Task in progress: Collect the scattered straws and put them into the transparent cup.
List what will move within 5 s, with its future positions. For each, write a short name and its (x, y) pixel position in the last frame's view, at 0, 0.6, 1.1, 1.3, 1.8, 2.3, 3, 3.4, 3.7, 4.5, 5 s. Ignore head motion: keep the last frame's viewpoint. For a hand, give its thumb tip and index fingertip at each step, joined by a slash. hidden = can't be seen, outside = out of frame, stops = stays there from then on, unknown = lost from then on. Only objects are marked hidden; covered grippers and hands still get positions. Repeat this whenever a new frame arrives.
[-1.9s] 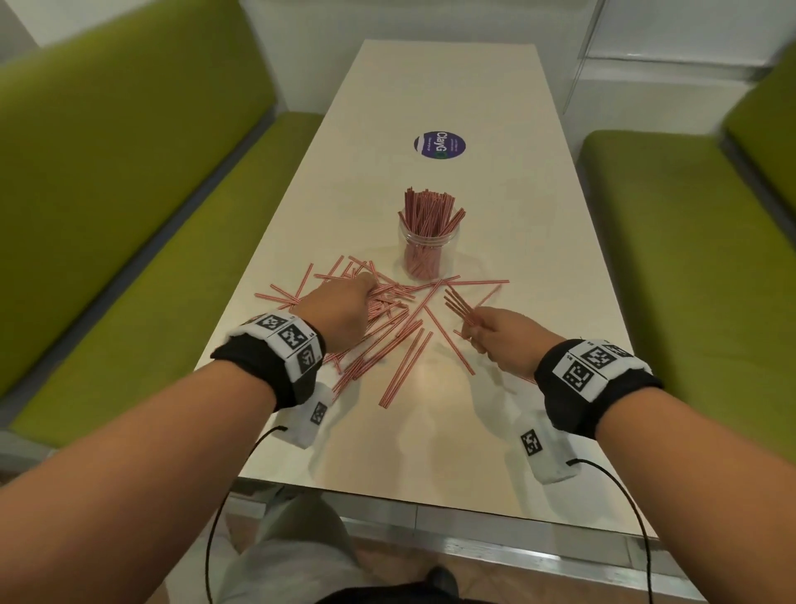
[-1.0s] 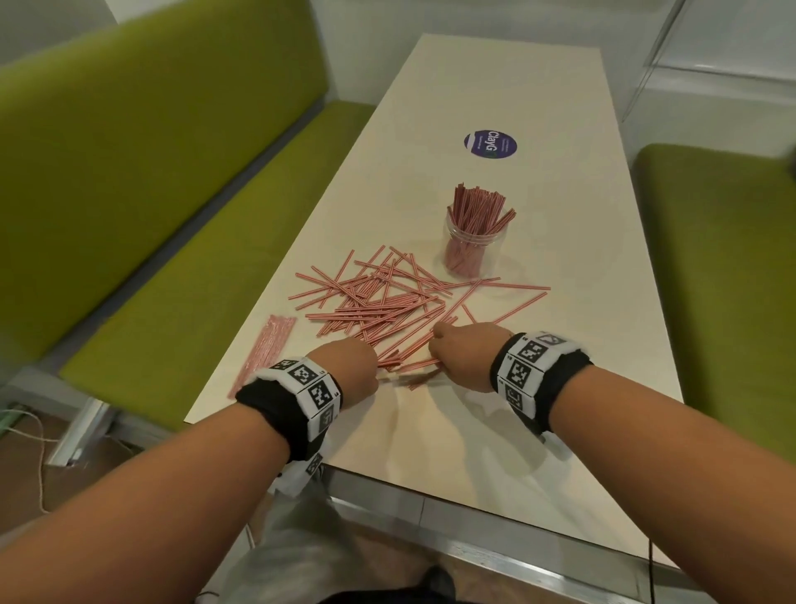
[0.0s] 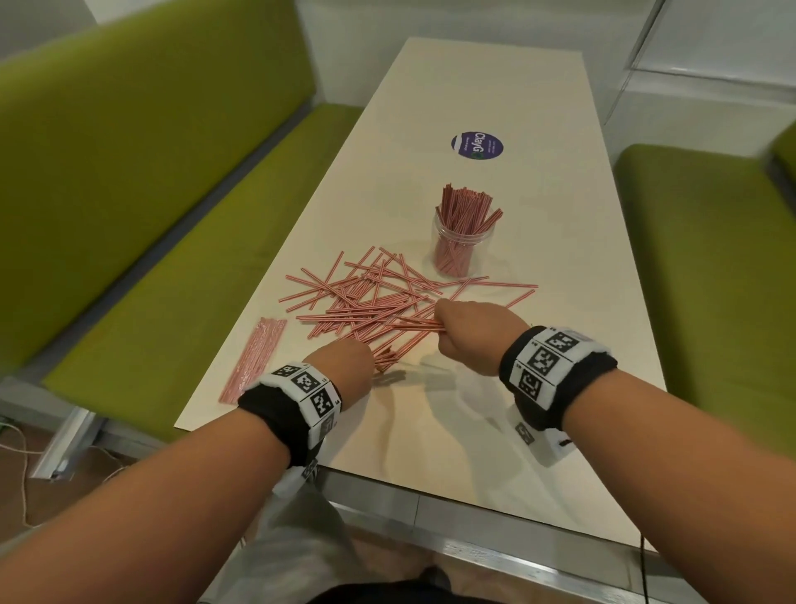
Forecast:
bunch of red straws: (435, 325) (525, 287) (578, 356) (575, 348) (520, 327) (495, 337) (506, 327) (533, 301) (532, 265) (546, 236) (542, 131)
bunch of red straws: hidden hidden hidden hidden hidden (420, 335) (425, 329) (417, 291) (424, 222) (472, 211) hidden
left hand: (361, 363)/(358, 363) (371, 321)/(372, 332) (414, 312)/(402, 328) (415, 317)/(405, 330) (412, 319)/(399, 330) (408, 341)/(400, 343) (419, 339)/(413, 329) (418, 296)/(423, 302) (445, 201)/(441, 215) (491, 161)/(501, 154) (463, 251)/(444, 208)
right hand: (442, 330)/(446, 325) (529, 295)/(527, 305) (565, 401)/(578, 380) (558, 393)/(568, 370) (497, 344)/(519, 346) (504, 354)/(507, 355) (507, 333)/(510, 342) (524, 294)/(516, 295) (518, 238)/(513, 261) (530, 212)/(526, 242) (526, 115)/(523, 150)

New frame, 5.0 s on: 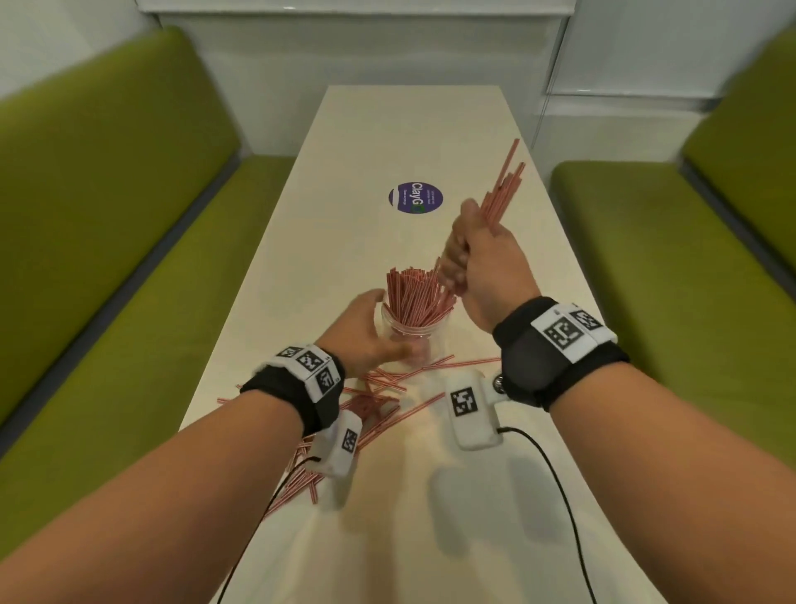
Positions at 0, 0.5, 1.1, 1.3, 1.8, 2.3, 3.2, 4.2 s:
bunch of red straws: (485, 222) (416, 285) hidden hidden hidden hidden hidden hidden
bunch of red straws: hidden hidden hidden hidden hidden hidden (351, 442) (439, 439)
left hand: (420, 347)/(391, 292) (415, 336)/(401, 290) (411, 339)/(389, 285) (360, 339)/(342, 294) (275, 417)/(273, 397) (278, 417)/(269, 383) (282, 399)/(286, 395) (277, 403)/(276, 407)
right hand: (464, 204)/(468, 245) (416, 239)/(412, 230) (415, 228)/(397, 231) (402, 293)/(394, 297) (335, 459)/(316, 426) (353, 446)/(335, 420) (355, 443)/(356, 440) (446, 440)/(458, 435)

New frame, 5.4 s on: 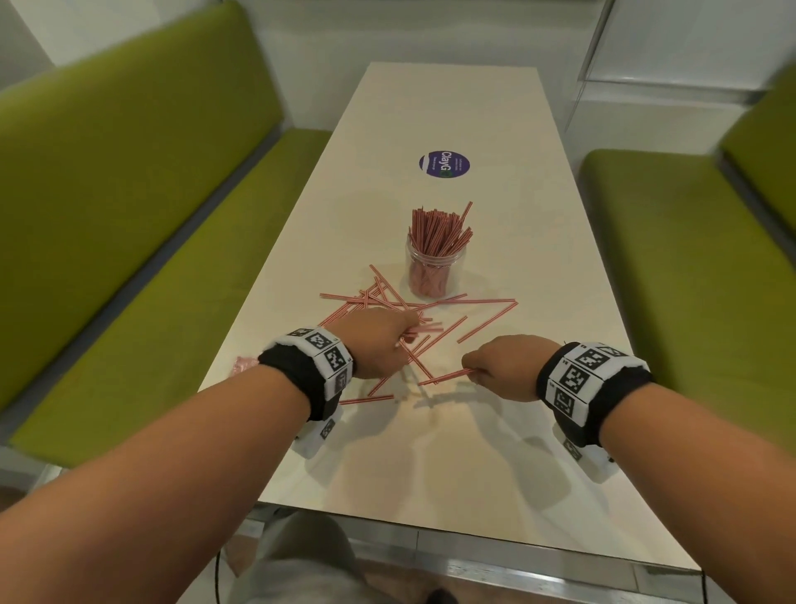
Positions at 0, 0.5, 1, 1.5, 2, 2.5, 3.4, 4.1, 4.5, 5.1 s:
bunch of red straws: (465, 372) (478, 334) (470, 332) (442, 343) (461, 364) (480, 323) (492, 327) (494, 324) (505, 315) (508, 291)
bunch of red straws: (400, 329) (385, 311) (352, 380) (349, 390) (366, 406) (390, 331) (415, 325) (429, 349) (450, 357) (394, 283)
left hand: (401, 346)/(411, 339) (403, 309)/(390, 309) (354, 389)/(342, 386) (353, 394)/(346, 397) (368, 414)/(358, 399) (393, 331)/(384, 342) (427, 335)/(402, 336) (427, 350)/(416, 347) (437, 349)/(434, 347) (400, 262)/(407, 261)
right hand: (472, 370)/(479, 379) (478, 337)/(486, 347) (472, 331)/(470, 339) (441, 348)/(438, 349) (466, 357)/(470, 354) (483, 329)/(489, 344) (489, 332)/(494, 347) (489, 329)/(491, 344) (497, 319)/(493, 332) (491, 269)/(485, 291)

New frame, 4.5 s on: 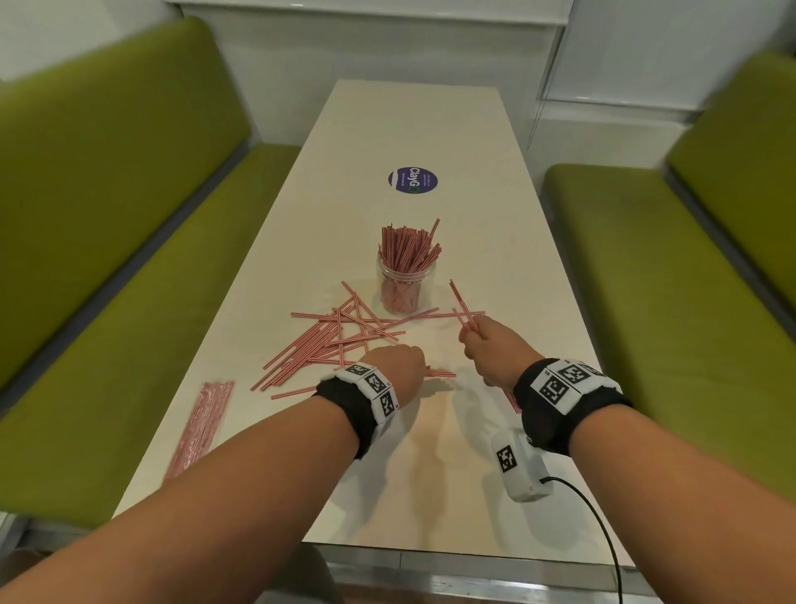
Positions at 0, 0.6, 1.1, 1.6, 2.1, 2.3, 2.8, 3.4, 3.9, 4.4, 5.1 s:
bunch of red straws: (475, 329) (477, 305) (487, 287) (482, 282) (439, 218) (424, 243) (444, 208) (404, 243) hidden hidden hidden
bunch of red straws: (423, 372) (364, 301) (395, 198) (415, 244) hidden hidden hidden hidden hidden hidden hidden
bunch of red straws: hidden hidden hidden hidden hidden hidden hidden hidden hidden (428, 349) (378, 334)
left hand: (410, 365)/(407, 363) (370, 280)/(377, 279) (404, 160)/(407, 187) (421, 185)/(427, 191) (396, 251)/(441, 269) (389, 252)/(434, 258) (383, 269)/(374, 253) (412, 270)/(398, 239) (327, 304)/(321, 287) (313, 345)/(297, 356) (315, 344)/(309, 350)
right hand: (467, 332)/(464, 345) (459, 284)/(454, 305) (472, 266)/(464, 288) (465, 261)/(462, 280) (421, 196)/(420, 229) (400, 222)/(401, 241) (432, 202)/(433, 202) (408, 207)/(399, 197) (446, 249)/(441, 266) (436, 341)/(427, 345) (355, 349)/(379, 322)

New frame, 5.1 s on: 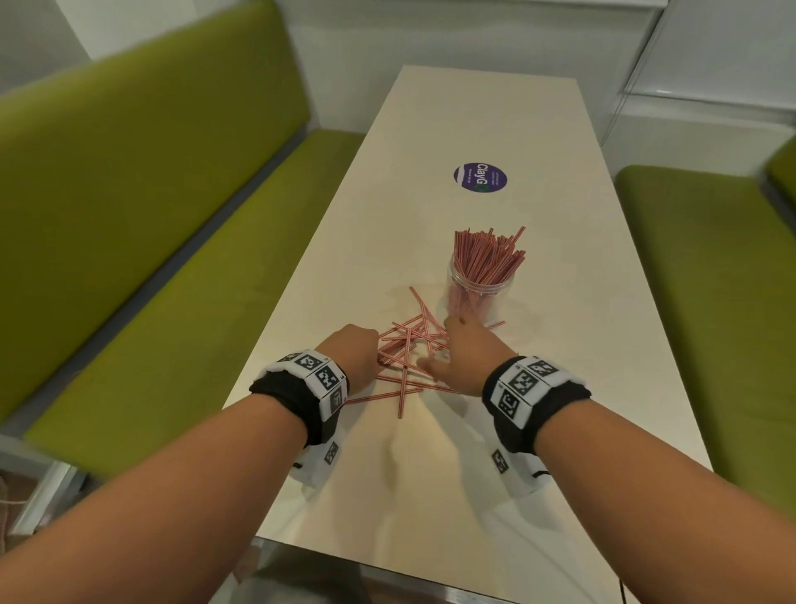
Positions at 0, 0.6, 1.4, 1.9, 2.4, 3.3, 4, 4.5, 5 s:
bunch of red straws: (378, 350) (385, 347) (373, 328) (355, 309) (442, 177) (488, 243) hidden hidden hidden
bunch of red straws: (442, 346) (423, 333) (436, 326) (457, 302) (549, 281) (576, 284) (516, 252) (512, 269) (519, 254)
left hand: (376, 350)/(368, 354) (381, 355)/(374, 358) (367, 345)/(364, 341) (355, 305)/(364, 306) (443, 155)/(455, 185) (499, 171)/(508, 183) (469, 272)/(517, 287) (464, 278)/(511, 302) (470, 260)/(512, 293)
right hand: (418, 360)/(442, 332) (411, 355)/(426, 348) (444, 337)/(440, 356) (441, 291)/(436, 310) (546, 263)/(537, 285) (563, 264)/(565, 290) (503, 231)/(501, 279) (512, 217)/(507, 266) (507, 223)/(501, 264)

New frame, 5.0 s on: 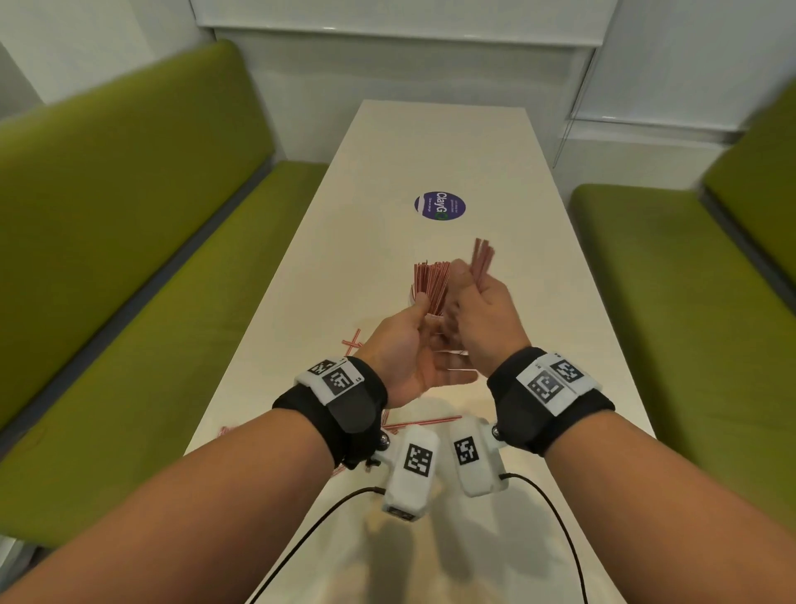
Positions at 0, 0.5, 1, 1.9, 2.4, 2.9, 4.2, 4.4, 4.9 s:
bunch of red straws: (468, 290) (452, 263) (431, 283) hidden hidden hidden hidden hidden hidden
bunch of red straws: hidden hidden hidden (354, 359) (337, 385) (350, 383) (356, 437) (361, 443) (351, 435)
bunch of red straws: (419, 422) (419, 422) (419, 422) (402, 427) (437, 405) (439, 405) (388, 381) (381, 386) (386, 367)
left hand: (425, 296)/(469, 325) (444, 316)/(417, 282) (440, 311)/(419, 276) (364, 371)/(342, 376) (327, 396)/(316, 407) (340, 392)/(337, 397) (362, 459)/(349, 451) (356, 443)/(350, 445) (345, 427)/(345, 422)
right hand: (455, 260)/(451, 301) (442, 247)/(430, 261) (439, 253)/(425, 242) (393, 431)/(406, 378) (434, 401)/(436, 401) (444, 404)/(450, 403) (384, 384)/(382, 385) (382, 389)/(382, 390) (402, 376)/(392, 367)

